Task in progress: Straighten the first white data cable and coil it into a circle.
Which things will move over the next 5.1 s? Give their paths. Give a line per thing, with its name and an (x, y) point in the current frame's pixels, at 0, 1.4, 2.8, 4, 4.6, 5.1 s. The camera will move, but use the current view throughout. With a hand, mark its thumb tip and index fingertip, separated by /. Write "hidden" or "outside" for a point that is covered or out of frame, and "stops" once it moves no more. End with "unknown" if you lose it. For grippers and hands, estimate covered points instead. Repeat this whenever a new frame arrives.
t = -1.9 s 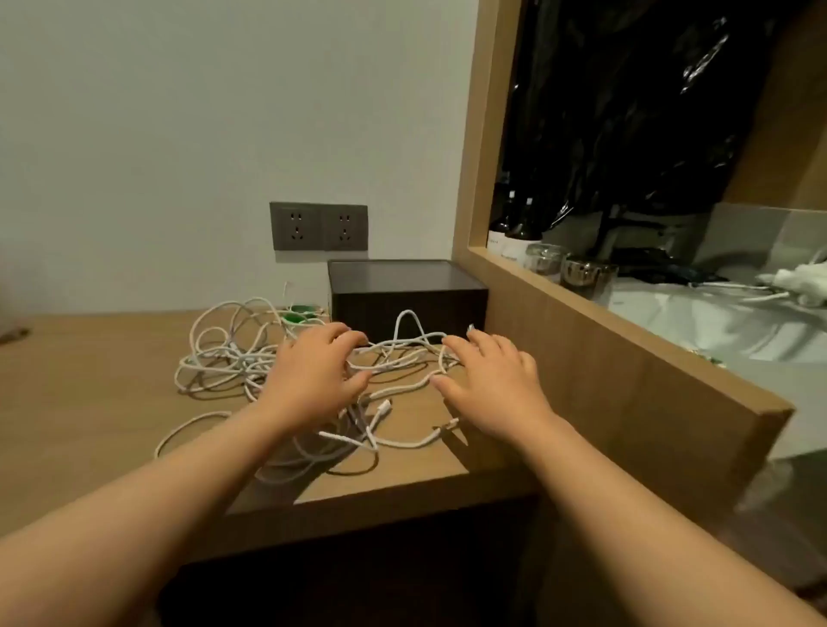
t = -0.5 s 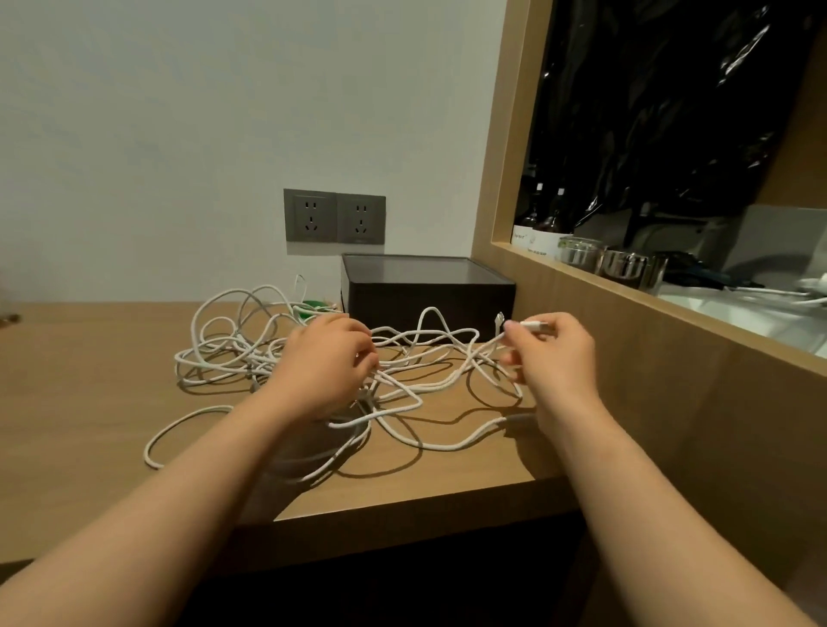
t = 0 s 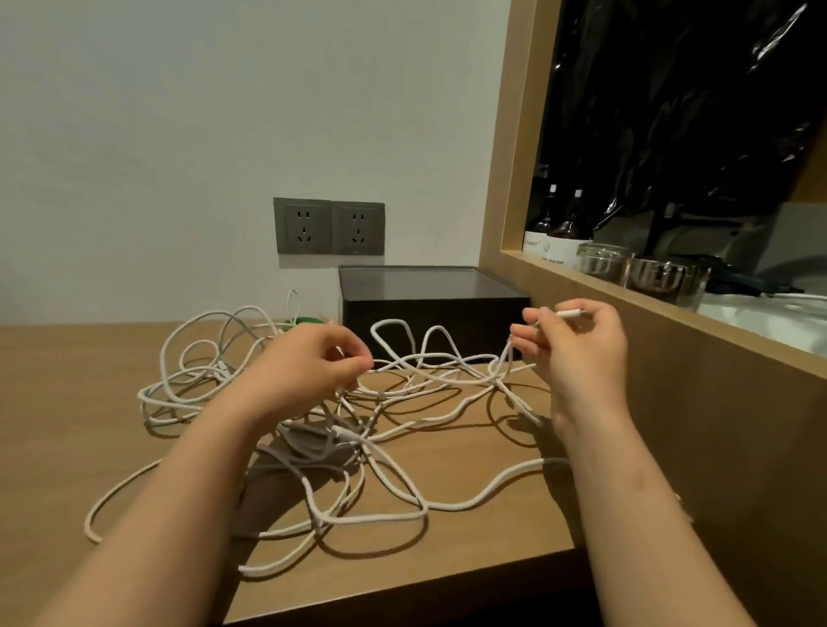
white data cable: (498, 362) (410, 348) (421, 381) (465, 378) (491, 285) (524, 136)
tangled pile of white cables: (329, 414) (325, 418) (345, 422) (359, 424) (364, 400) (385, 410)
left hand: (377, 352)/(381, 359) (343, 292)/(337, 270) (408, 351)/(406, 356) (400, 358)/(405, 348) (349, 332)/(362, 333) (449, 277)/(449, 262)
right hand: (540, 307)/(552, 298) (415, 377)/(429, 352) (409, 391)/(425, 378) (431, 332)/(464, 246) (509, 275)/(499, 283) (550, 45)/(521, 47)

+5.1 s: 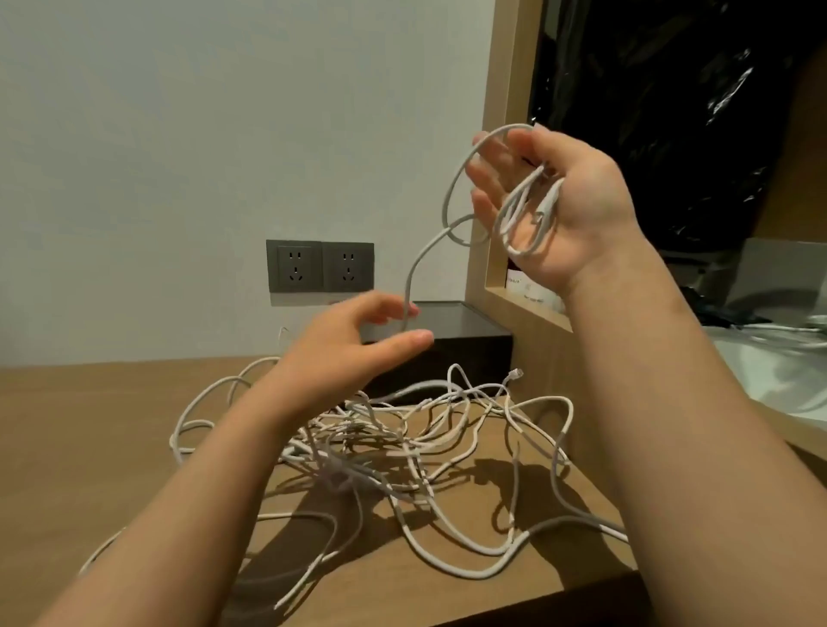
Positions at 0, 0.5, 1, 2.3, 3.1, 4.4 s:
white data cable: (498, 207) (421, 228) (429, 285) (432, 401) (402, 360) (445, 384)
left hand: (433, 334)/(432, 319) (364, 170)/(383, 164) (361, 265)/(384, 258) (376, 353)/(387, 352) (359, 319)/(368, 313) (363, 296)/(383, 305)
right hand: (517, 133)/(492, 134) (508, 252)/(487, 278) (529, 264)/(513, 289) (502, 331)/(499, 316) (410, 397)/(414, 391) (488, 328)/(499, 299)

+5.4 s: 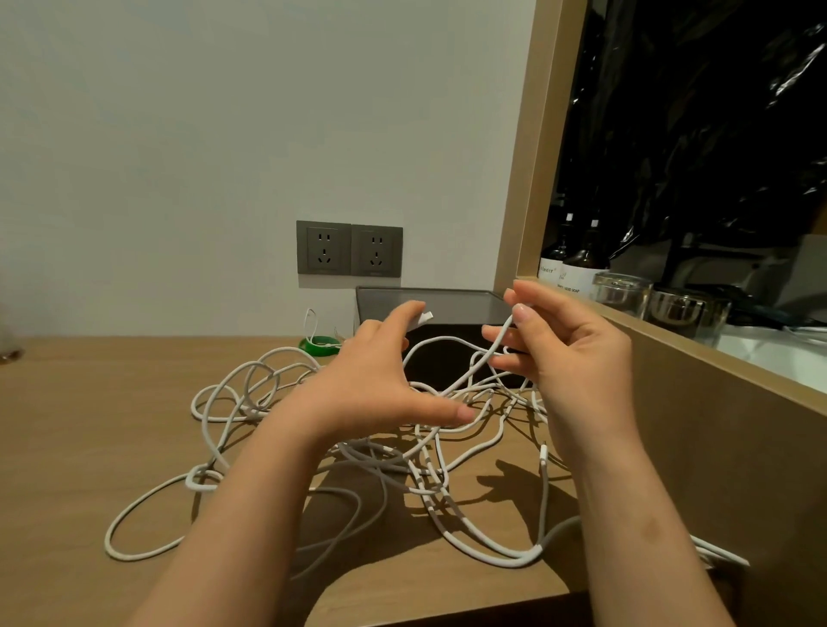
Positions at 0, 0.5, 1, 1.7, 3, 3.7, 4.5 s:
white data cable: (476, 366) (470, 344) (474, 344) (468, 306) (433, 297) (438, 316) (398, 382)
left hand: (482, 412)/(436, 294) (460, 365)/(438, 336) (481, 395)/(468, 347) (418, 288)/(430, 338) (388, 295)/(430, 323) (384, 281)/(425, 305) (315, 304)/(339, 313)
right hand: (520, 302)/(515, 272) (543, 298)/(524, 268) (534, 302)/(525, 266) (510, 327)/(501, 313) (507, 320)/(493, 320) (470, 338)/(462, 335) (426, 398)/(408, 392)

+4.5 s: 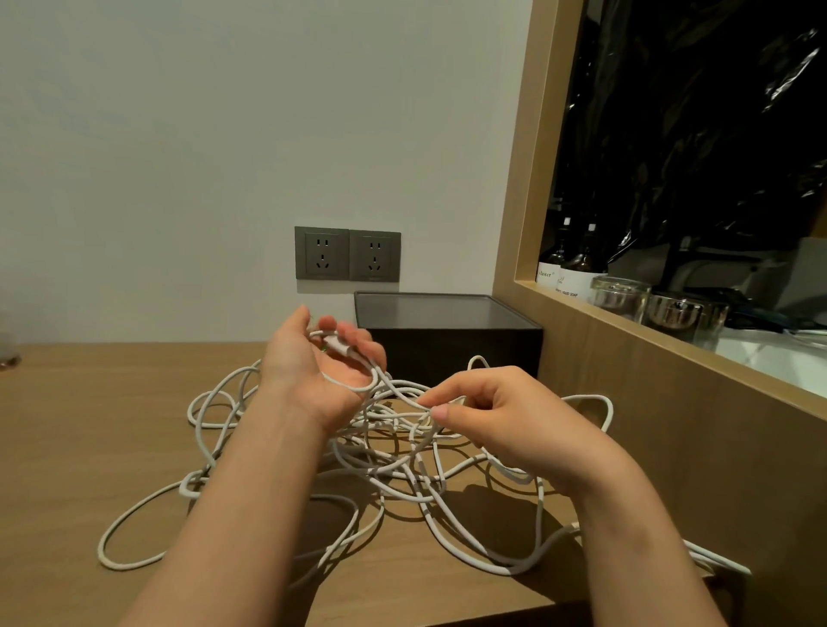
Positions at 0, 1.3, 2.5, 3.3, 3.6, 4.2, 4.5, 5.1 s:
white data cable: (394, 388) (395, 384) (414, 403) (439, 354) (452, 350) (460, 335) (451, 303) (436, 298)
left hand: (311, 310)/(335, 319) (271, 295)/(299, 301) (342, 314)/(311, 287) (444, 364)/(414, 302) (450, 378)/(453, 324) (429, 346)/(447, 330) (391, 298)/(416, 296) (309, 282)/(348, 281)
right hand: (422, 404)/(404, 398) (417, 397)/(415, 381) (454, 401)/(445, 405) (482, 329)/(492, 336) (491, 321)/(501, 326) (530, 334)/(524, 362) (542, 335)/(532, 327) (511, 363)/(510, 368)

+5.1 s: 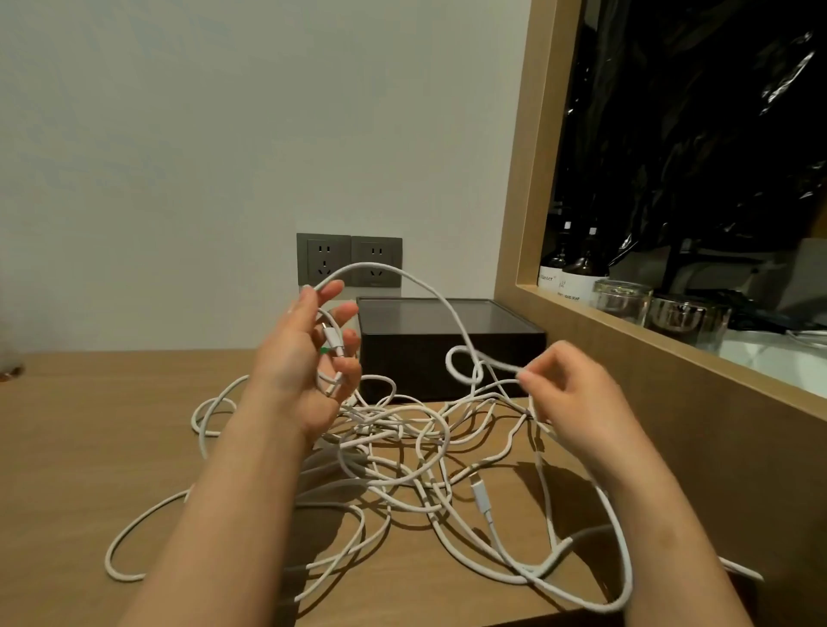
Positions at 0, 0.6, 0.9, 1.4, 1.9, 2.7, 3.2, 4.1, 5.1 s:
white data cable: (439, 304) (423, 293) (450, 231) (445, 249) (454, 275) (455, 345) (440, 351) (407, 351) (382, 344)
left hand: (313, 290)/(352, 288) (317, 318)/(343, 311) (325, 313)/(351, 308) (343, 313)/(352, 312) (412, 330)/(436, 339) (460, 375)/(455, 384) (440, 322)/(463, 368) (402, 312)/(435, 336) (341, 299)/(382, 306)
right hand: (516, 368)/(514, 373) (490, 333)/(476, 359) (549, 298)/(534, 318) (533, 365)/(505, 356) (509, 326)/(482, 289) (504, 324)/(486, 334) (515, 324)/(505, 317) (476, 329)/(475, 327) (424, 361)/(413, 347)

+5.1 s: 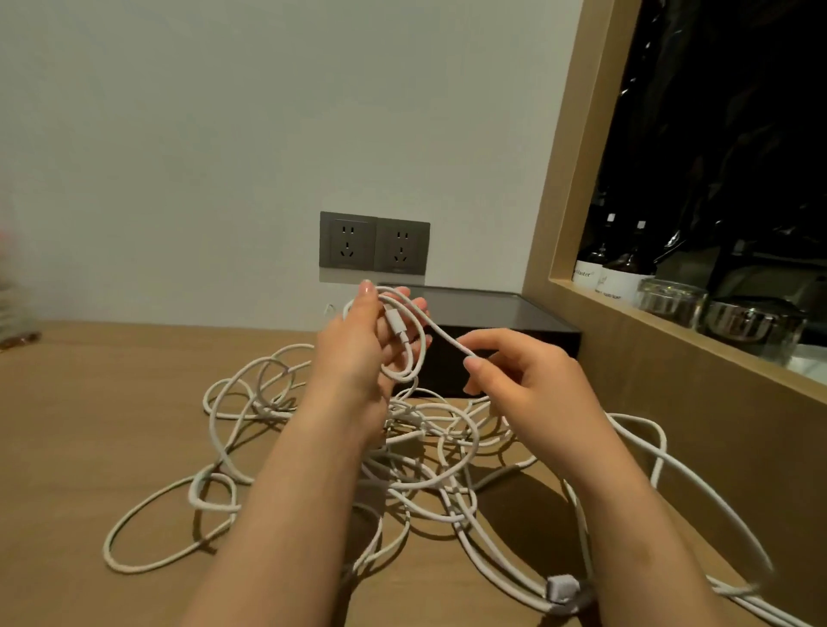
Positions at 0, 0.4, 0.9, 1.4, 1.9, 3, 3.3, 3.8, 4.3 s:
white data cable: (411, 334) (399, 329) (395, 386) (417, 381) (408, 369) (448, 353) (448, 317) (455, 286) (458, 217)
left hand: (369, 282)/(412, 292) (337, 288)/(377, 279) (330, 287)/(294, 284) (366, 307)/(334, 274) (353, 300)/(335, 272) (487, 385)/(442, 312) (457, 330)/(453, 301) (435, 305)/(443, 316) (429, 295)/(425, 310)
right hand: (457, 355)/(446, 340) (478, 353)/(483, 361) (418, 411)/(422, 414) (469, 376)/(472, 387) (478, 344)/(494, 362) (533, 296)/(548, 321) (529, 280)/(532, 285) (551, 312)/(523, 366) (616, 264)/(605, 244)

